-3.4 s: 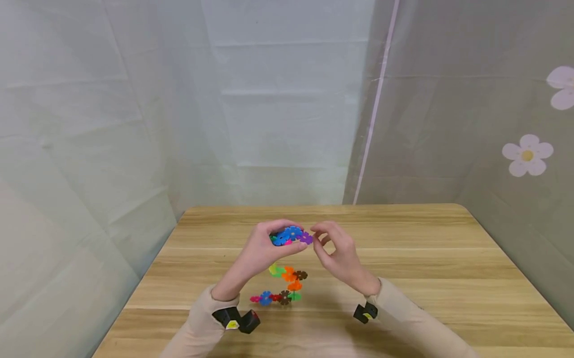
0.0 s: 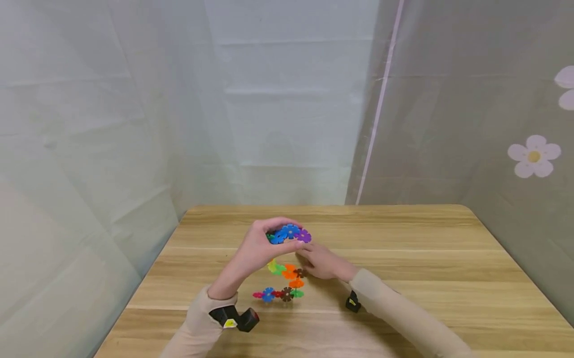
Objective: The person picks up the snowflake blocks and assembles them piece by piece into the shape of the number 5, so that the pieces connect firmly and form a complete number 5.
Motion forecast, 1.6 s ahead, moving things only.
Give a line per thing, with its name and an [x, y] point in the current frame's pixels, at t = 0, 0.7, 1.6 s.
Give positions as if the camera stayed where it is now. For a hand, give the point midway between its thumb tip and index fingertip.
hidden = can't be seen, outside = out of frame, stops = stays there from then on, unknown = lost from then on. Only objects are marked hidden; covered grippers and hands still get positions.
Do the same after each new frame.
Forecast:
right hand: [288, 259] [298, 273] [300, 272]

